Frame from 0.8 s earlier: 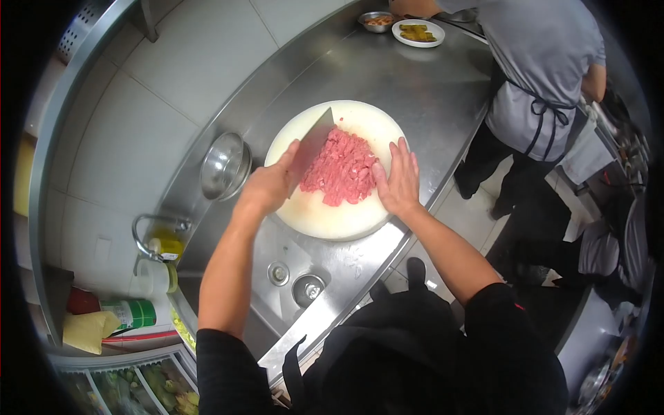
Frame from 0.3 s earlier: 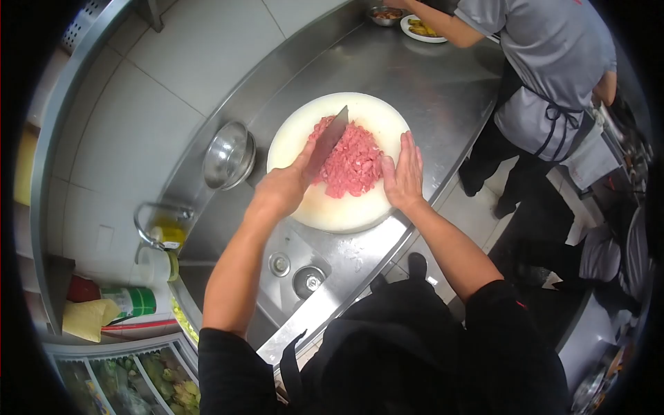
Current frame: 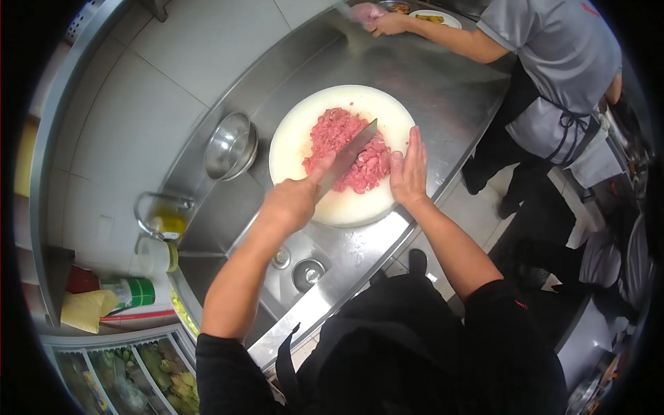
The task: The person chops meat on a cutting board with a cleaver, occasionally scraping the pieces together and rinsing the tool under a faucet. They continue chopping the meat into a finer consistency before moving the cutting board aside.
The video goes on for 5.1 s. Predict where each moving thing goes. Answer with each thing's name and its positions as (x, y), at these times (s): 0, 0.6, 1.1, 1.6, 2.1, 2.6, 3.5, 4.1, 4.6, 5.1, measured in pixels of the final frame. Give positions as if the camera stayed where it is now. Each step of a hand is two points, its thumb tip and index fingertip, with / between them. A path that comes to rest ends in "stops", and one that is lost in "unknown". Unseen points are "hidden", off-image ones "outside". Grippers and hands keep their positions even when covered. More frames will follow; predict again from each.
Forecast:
steel cleaver: (345, 157) (336, 152) (350, 164) (336, 160) (340, 149) (333, 145) (340, 164) (370, 211) (380, 184) (326, 134)
left hand: (312, 194)/(328, 157) (302, 191)/(316, 153) (310, 203)/(329, 166) (301, 192)/(313, 155) (305, 183)/(307, 142) (301, 178)/(307, 141) (308, 200)/(318, 165) (323, 266)/(346, 240) (346, 232)/(362, 202) (308, 162)/(298, 171)
right hand: (393, 154)/(415, 130) (393, 154)/(417, 129) (398, 153)/(420, 130) (397, 154)/(419, 130) (396, 152)/(419, 130) (396, 152)/(417, 130) (399, 151)/(418, 130) (461, 162)/(449, 152) (433, 163)/(442, 147) (430, 164)/(441, 147)

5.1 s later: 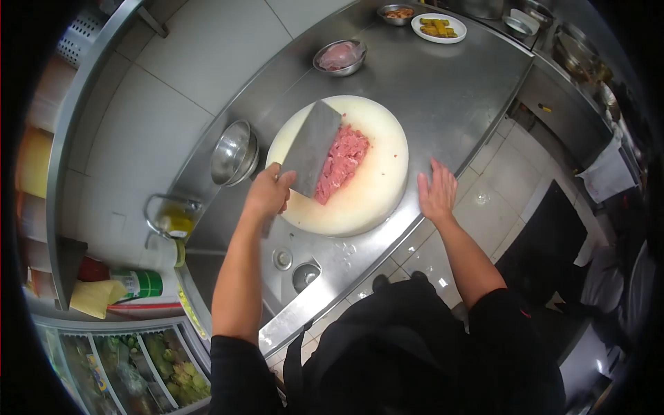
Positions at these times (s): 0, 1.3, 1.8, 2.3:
steel cleaver: (311, 147) (285, 165) (291, 184) (310, 191)
pile of chopped red meat: (340, 162) (325, 159) stops
left hand: (293, 175)/(285, 183) (269, 208)/(264, 172) (271, 226)/(266, 191) (288, 233)/(288, 197)

